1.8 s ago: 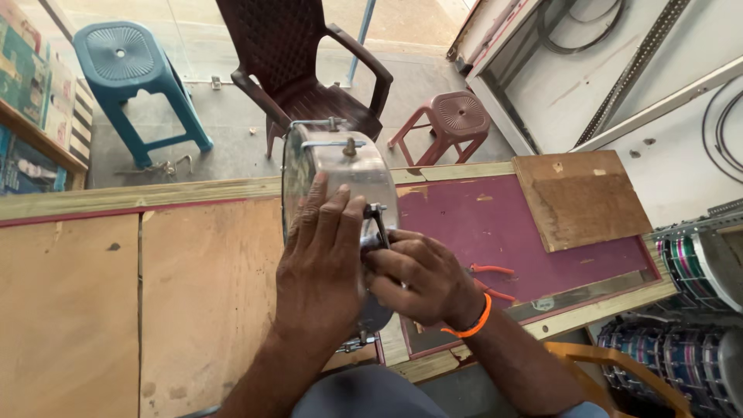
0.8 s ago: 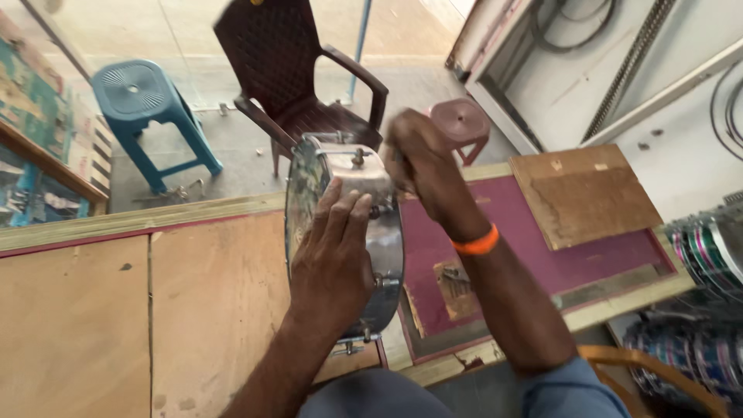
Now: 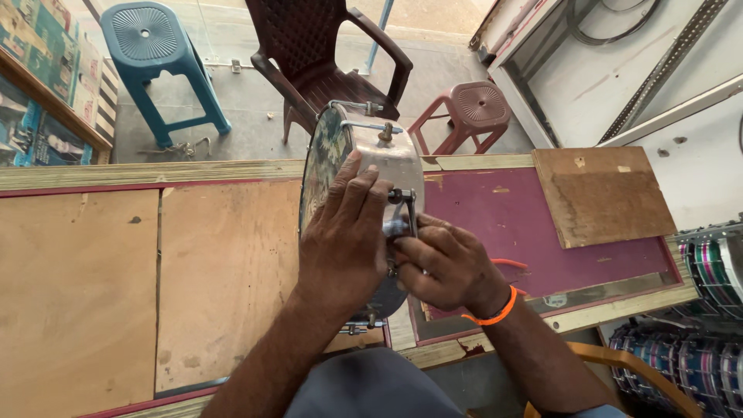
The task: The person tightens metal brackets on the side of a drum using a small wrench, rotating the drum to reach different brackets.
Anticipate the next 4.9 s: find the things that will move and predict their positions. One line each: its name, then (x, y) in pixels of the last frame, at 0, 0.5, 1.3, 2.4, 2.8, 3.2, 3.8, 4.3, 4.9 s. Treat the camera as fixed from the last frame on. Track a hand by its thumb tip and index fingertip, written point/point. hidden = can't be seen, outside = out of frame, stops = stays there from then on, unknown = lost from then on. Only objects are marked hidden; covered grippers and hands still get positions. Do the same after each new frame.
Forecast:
steel drum with tiger-print head: (361, 214) (359, 209) (356, 220) (341, 257) (348, 218) (341, 212) (337, 210) (348, 213) (347, 203)
small steel wrench: (413, 226) (410, 230) (400, 160) (388, 193) (398, 228) (468, 218) (388, 241) (411, 172) (404, 238)
left hand: (371, 221)/(379, 183) (378, 221)/(385, 183) (352, 227)/(371, 185) (313, 228)/(302, 184) (321, 243)/(300, 196) (334, 238)/(355, 200) (352, 238)/(359, 197) (355, 238)/(377, 205) (354, 238)/(372, 194)
right hand: (392, 261)/(410, 264) (391, 268)/(408, 270) (400, 115)/(383, 131) (359, 180)/(368, 176) (370, 216)/(378, 206) (479, 207)/(485, 196) (377, 284)/(372, 275) (418, 125)/(404, 144) (392, 266)/(413, 275)

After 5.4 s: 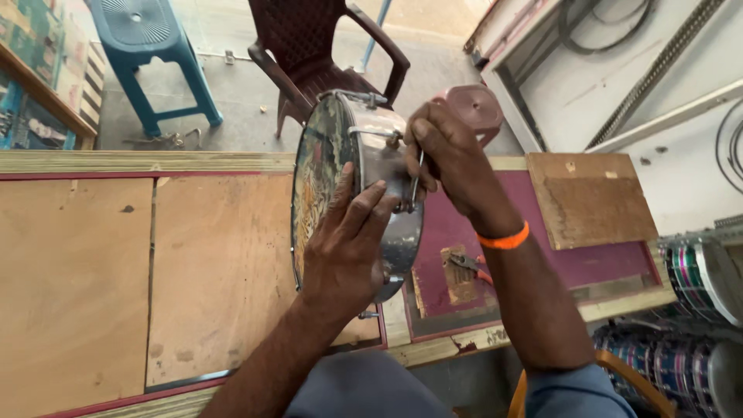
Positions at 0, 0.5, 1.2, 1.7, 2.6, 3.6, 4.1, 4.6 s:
small steel wrench: (418, 172) (431, 226) (423, 170) (425, 230) (412, 158) (403, 236) (424, 195) (478, 194)
left hand: (366, 229)/(390, 197) (376, 229)/(392, 194) (359, 226)/(383, 195) (358, 227)/(381, 190) (353, 219)/(374, 183) (370, 226)/(381, 192) (369, 224)/(382, 184) (350, 246)/(377, 212)
right hand: (418, 120)/(413, 140) (430, 257)/(439, 249) (439, 132)/(431, 140) (425, 242)/(432, 247) (416, 111)/(408, 130) (381, 257)/(385, 266) (434, 188)/(426, 177) (500, 157)/(467, 151)

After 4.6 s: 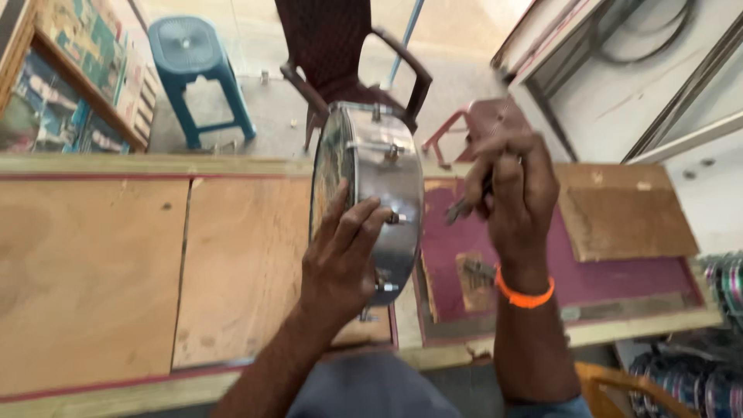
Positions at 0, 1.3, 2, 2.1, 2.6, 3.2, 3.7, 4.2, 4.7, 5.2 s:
steel drum with tiger-print head: (366, 207) (352, 249) (365, 249) (369, 248) (370, 242) (367, 239) (371, 238) (368, 232) stops
small steel wrench: (477, 193) (425, 258) (440, 209) (434, 195) (450, 254) (452, 207) (459, 254) (455, 217) (474, 223) (432, 243)
left hand: (359, 243)/(383, 210) (353, 258)/(356, 212) (380, 272)/(391, 232) (386, 269)/(400, 225) (389, 254)/(399, 208) (390, 258)/(402, 214) (386, 252)/(397, 209) (389, 253)/(401, 210) (381, 242)/(391, 200) (388, 241)/(394, 195)
right hand: (497, 158)/(468, 153) (430, 280)/(434, 270) (446, 178)/(440, 187) (439, 147)/(428, 165) (446, 263)/(453, 268) (456, 177)/(445, 191) (463, 247)/(469, 245) (461, 192)/(462, 201) (492, 212)/(493, 211) (409, 261)/(419, 259)

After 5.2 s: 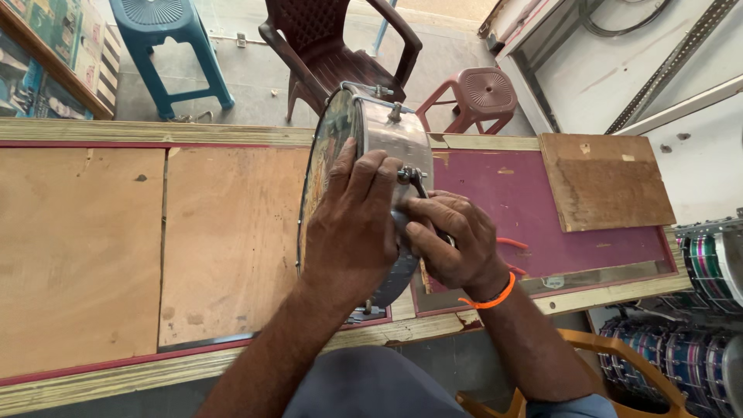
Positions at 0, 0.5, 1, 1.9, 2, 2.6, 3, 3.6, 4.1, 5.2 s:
steel drum with tiger-print head: (366, 197) (360, 200) (360, 200) (357, 192) (355, 189) (354, 196) (357, 196) (360, 189) (361, 226) (349, 199)
small steel wrench: (431, 208) (426, 137) (443, 206) (432, 187) (428, 143) (443, 185) (412, 200) (433, 132) (433, 168) (404, 207)
left hand: (384, 207)/(391, 157) (376, 208)/(390, 161) (371, 208)/(384, 161) (370, 214)/(383, 159) (369, 214)/(381, 160) (350, 200)/(363, 155) (372, 205)/(378, 155) (373, 204)/(394, 153) (360, 258)/(367, 206) (336, 226)/(331, 181)
right hand: (406, 227)/(417, 225) (437, 77)/(423, 102) (461, 216)/(465, 205) (438, 176)/(435, 184) (451, 99)/(437, 117) (473, 196)/(461, 193) (383, 228)/(399, 222) (446, 79)/(434, 98) (411, 146)/(402, 131) (364, 204)/(367, 181)

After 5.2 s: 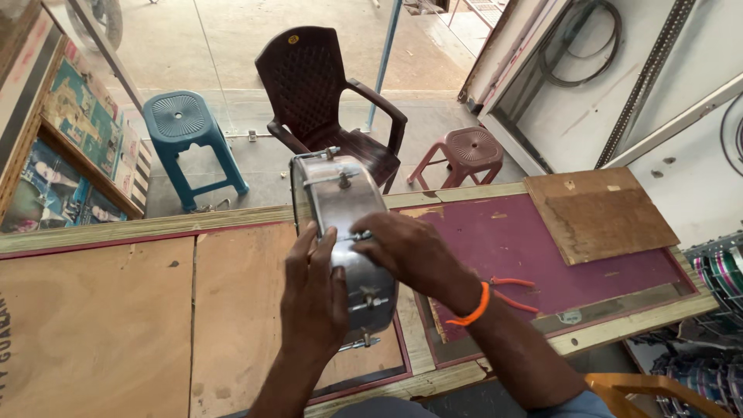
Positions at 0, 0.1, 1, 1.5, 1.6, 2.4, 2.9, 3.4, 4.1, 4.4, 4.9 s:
steel drum with tiger-print head: (345, 247) (341, 244) (339, 231) (343, 227) (342, 225) (342, 226) (343, 223) (343, 220) (346, 220) stops
small steel wrench: (392, 250) (398, 234) (384, 255) (378, 256) (385, 244) (400, 247) (396, 252) (404, 200) (405, 238) (393, 242) (405, 181)
left hand: (337, 273)/(328, 234) (328, 264)/(329, 224) (348, 252)/(356, 216) (335, 255)/(348, 215) (338, 250)/(352, 215) (348, 251)/(360, 212) (349, 252)/(362, 211) (360, 247)/(369, 213) (352, 239)/(363, 202) (355, 241)/(365, 203) (360, 236)/(374, 202)
right hand: (358, 250)/(358, 231) (396, 227)/(390, 211) (374, 289)/(371, 284) (371, 283)/(378, 286) (375, 266)/(386, 268) (392, 277)/(406, 274) (382, 280)/(395, 280) (406, 176)/(405, 192) (399, 260)/(413, 266) (381, 260)/(396, 265) (409, 141)/(405, 160)

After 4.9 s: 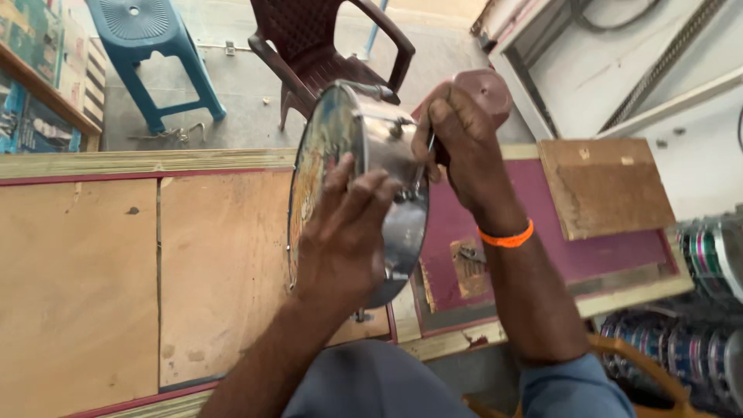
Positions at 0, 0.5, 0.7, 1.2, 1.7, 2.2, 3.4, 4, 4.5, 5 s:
steel drum with tiger-print head: (359, 196) (357, 194) (359, 192) (352, 192) (349, 232) (342, 246) (347, 215) (342, 223) (349, 216) (345, 218)
small steel wrench: (428, 156) (429, 219) (410, 222) (429, 156) (432, 184) (398, 226) (424, 234) (413, 171) (438, 249) (413, 259)
left hand: (368, 219)/(390, 181) (360, 213)/(380, 169) (363, 212)/(382, 169) (366, 211)/(389, 170) (337, 260)/(295, 207) (304, 303)/(285, 268) (348, 245)/(368, 199) (360, 237)/(384, 199) (371, 239)/(392, 196) (373, 236)/(388, 200)
right hand: (441, 105)/(430, 127) (417, 240)/(431, 246) (394, 242)/(404, 255) (446, 123)/(432, 136) (423, 148)/(413, 134) (364, 220)/(366, 208) (422, 243)/(429, 243) (411, 123)/(405, 143) (443, 286)/(452, 272) (385, 286)/(390, 286)

